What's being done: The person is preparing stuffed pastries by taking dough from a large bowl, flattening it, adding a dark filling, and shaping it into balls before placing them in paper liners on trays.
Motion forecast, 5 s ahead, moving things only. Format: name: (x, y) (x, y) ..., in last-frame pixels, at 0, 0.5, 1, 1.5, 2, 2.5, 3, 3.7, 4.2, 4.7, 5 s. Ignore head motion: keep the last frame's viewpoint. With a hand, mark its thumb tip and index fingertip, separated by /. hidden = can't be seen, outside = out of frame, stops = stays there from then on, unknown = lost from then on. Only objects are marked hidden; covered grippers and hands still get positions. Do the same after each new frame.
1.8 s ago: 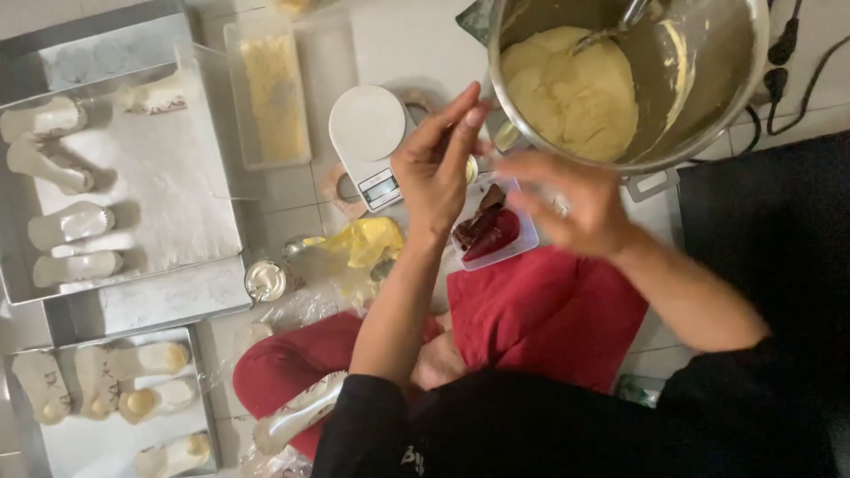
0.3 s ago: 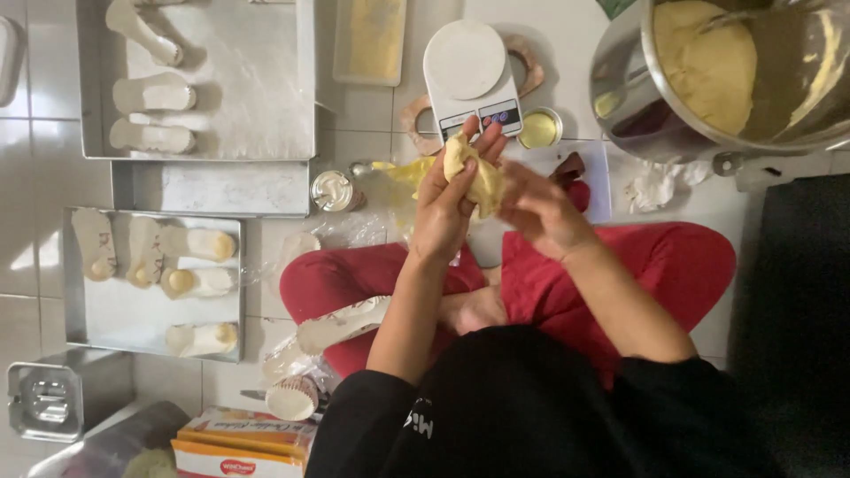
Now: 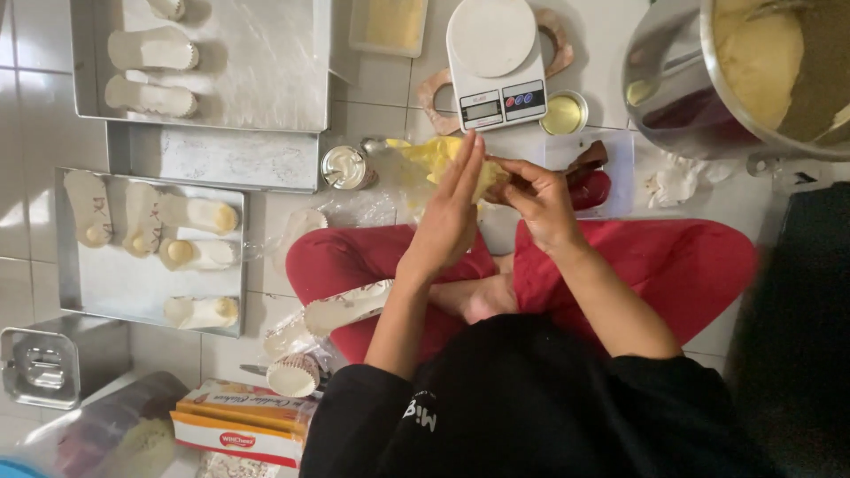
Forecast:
pale yellow dough portion: (486, 178) (478, 200) (467, 110) (511, 40) (511, 40) (511, 38) (531, 76) (491, 188) (483, 42) stops
torn dough chunk: hidden hidden (614, 175) (598, 192) (641, 186) outside hidden hidden hidden hidden hidden
small dough scrap: hidden hidden hidden hidden hidden hidden hidden (608, 152) (634, 172) (736, 85) hidden
left hand: (462, 205)/(482, 136) (481, 220)/(485, 183) (472, 116)/(470, 79) (476, 53)/(465, 11) (498, 50)/(476, 24) (503, 42)/(494, 34) (509, 70)/(515, 59) (496, 197)/(494, 184) (485, 56)/(470, 8) (461, 67)/(452, 32) (484, 64)/(466, 32)
right hand: (496, 190)/(492, 163) (494, 214)/(494, 186) (685, 204)/(627, 157) (634, 225)/(607, 181) (649, 197)/(633, 179) (819, 214)/outside (616, 128)/(640, 90) (602, 146)/(596, 147) (638, 180)/(645, 171) (694, 137)/(752, 90) (688, 143)/(738, 110)

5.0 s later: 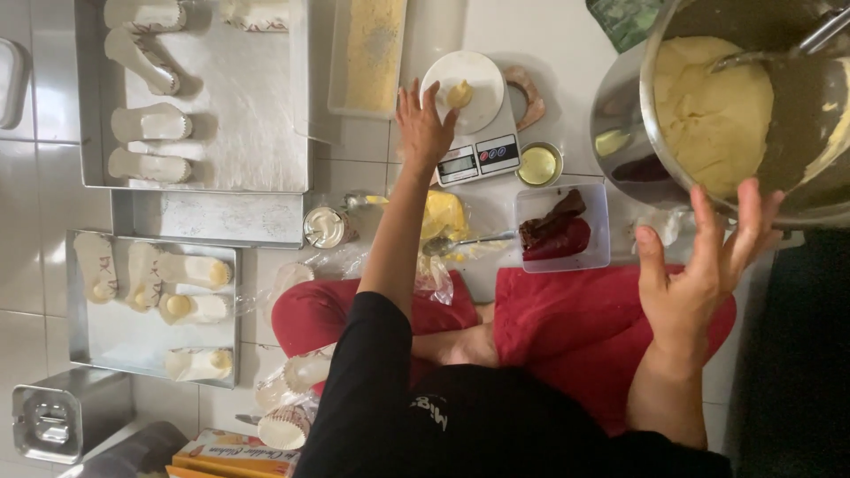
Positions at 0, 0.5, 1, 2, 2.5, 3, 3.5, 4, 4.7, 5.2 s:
pale yellow dough portion: (460, 94) (468, 90) (473, 157) (404, 299) (368, 297) (389, 292) (415, 295) (409, 291) (424, 314) (415, 307)
left hand: (456, 112)/(436, 83) (464, 96)/(459, 84) (440, 154)/(464, 139) (413, 307)/(413, 274) (356, 309)/(361, 278) (378, 311)/(381, 271) (410, 304)/(392, 260) (400, 290)/(413, 276) (434, 319)/(391, 272) (418, 308)/(423, 286)
right hand: (636, 223)/(686, 190) (621, 254)/(651, 229) (529, 223)/(536, 193) (538, 225)/(544, 227) (737, 196)/(776, 182) (646, 209)/(728, 167) (450, 310)/(440, 269) (414, 321)/(407, 310) (446, 312)/(425, 307) (432, 310)/(419, 308)

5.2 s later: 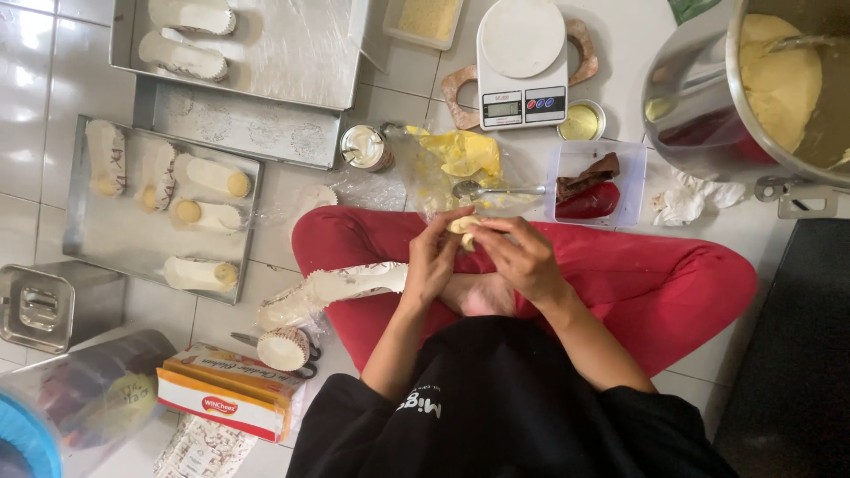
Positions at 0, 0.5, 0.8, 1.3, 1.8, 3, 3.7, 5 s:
pale yellow dough portion: (464, 228) (465, 233) (480, 210) (477, 210) (477, 221) (471, 214) (460, 215) (458, 220)
left hand: (463, 233)/(476, 208) (457, 234)/(473, 215) (457, 236)/(465, 196) (478, 226)/(446, 185) (467, 219)/(470, 215) (449, 206)/(439, 188) (436, 202)/(449, 203) (445, 206)/(459, 195)
right hand: (479, 234)/(469, 229) (477, 246)/(466, 242) (490, 220)/(486, 202) (488, 219)/(491, 200) (481, 219)/(483, 211) (480, 209)/(481, 195) (474, 217)/(480, 186) (469, 227)/(469, 210)

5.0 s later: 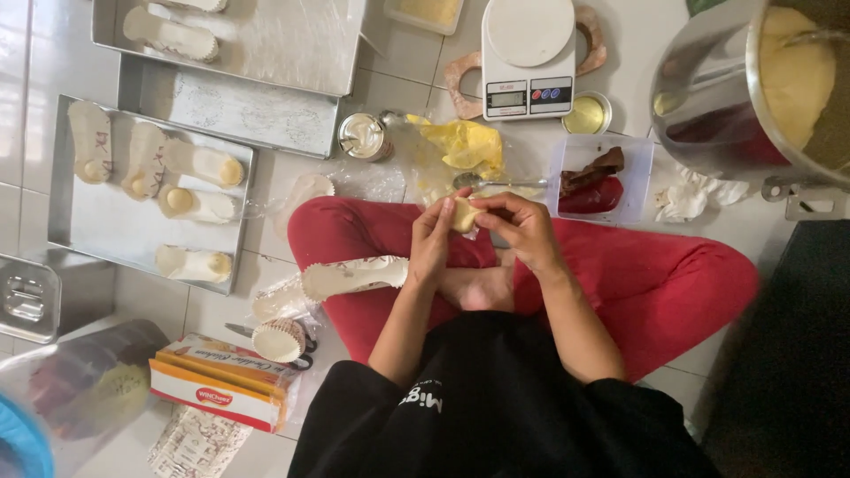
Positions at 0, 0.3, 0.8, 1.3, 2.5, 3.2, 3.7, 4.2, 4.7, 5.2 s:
pale yellow dough portion: (462, 214) (457, 231) (443, 219) (450, 225) (491, 211) (481, 203) (482, 210) (479, 222) (466, 225) (465, 219)
left hand: (449, 199)/(463, 188) (485, 232)/(478, 221) (429, 214)/(440, 192) (440, 221)/(450, 201) (477, 209)/(476, 192) (452, 200)/(466, 186) (460, 200)/(471, 196) (477, 215)/(476, 208) (449, 213)/(428, 183) (447, 211)/(448, 194)
right hand: (473, 221)/(474, 203) (475, 227)/(475, 220) (640, 150)/(641, 144) (693, 139)/(815, 123) (491, 216)/(497, 198) (495, 206)/(525, 161) (491, 202)/(490, 193) (475, 225)/(481, 204) (478, 225)/(477, 213) (461, 227)/(470, 198)

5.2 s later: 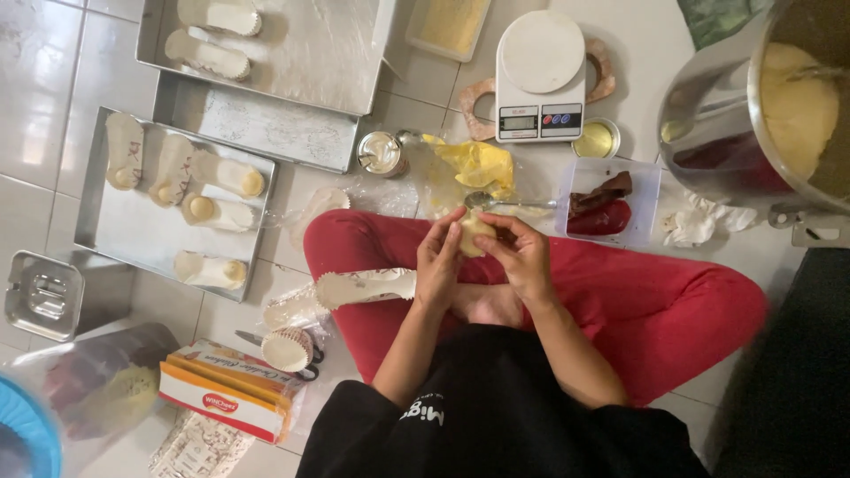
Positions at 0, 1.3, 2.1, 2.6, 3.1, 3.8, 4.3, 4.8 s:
pale yellow dough portion: (475, 235) (466, 244) (454, 270) (450, 277) (456, 276) (451, 271) (479, 244) (479, 241)
left hand: (458, 227)/(460, 211) (462, 233)/(466, 241) (418, 225)/(447, 263) (414, 223)/(439, 262) (419, 227)/(449, 263) (424, 227)/(447, 262) (463, 243)/(454, 216) (468, 240)/(467, 227)
right hand: (471, 243)/(481, 216) (467, 256)/(478, 225) (448, 291)/(454, 265) (451, 283)/(454, 271) (461, 278)/(462, 267) (449, 288)/(453, 239) (491, 246)/(489, 230) (495, 237)/(484, 219)

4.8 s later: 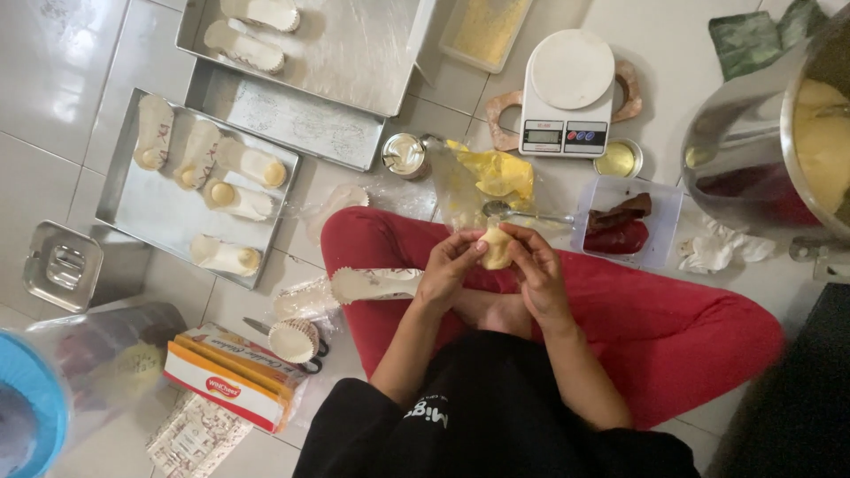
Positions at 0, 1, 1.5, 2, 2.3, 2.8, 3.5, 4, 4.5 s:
pale yellow dough portion: (495, 247) (494, 239) (497, 247) (493, 259) (485, 233) (484, 236) (482, 229) (482, 251) (488, 235)
left hand: (484, 245)/(484, 232) (483, 243)/(473, 215) (492, 245)/(492, 230) (474, 229)/(489, 243) (476, 235)/(483, 231) (478, 234)/(464, 211) (470, 232)/(478, 224) (492, 245)/(485, 231) (467, 238)/(469, 220)
right hand: (513, 244)/(503, 225) (503, 242)/(509, 211) (500, 237)/(500, 228) (504, 233)/(499, 242) (499, 238)/(502, 216) (514, 230)/(512, 204) (496, 240)/(503, 212) (494, 244)/(493, 229) (502, 234)/(496, 220)

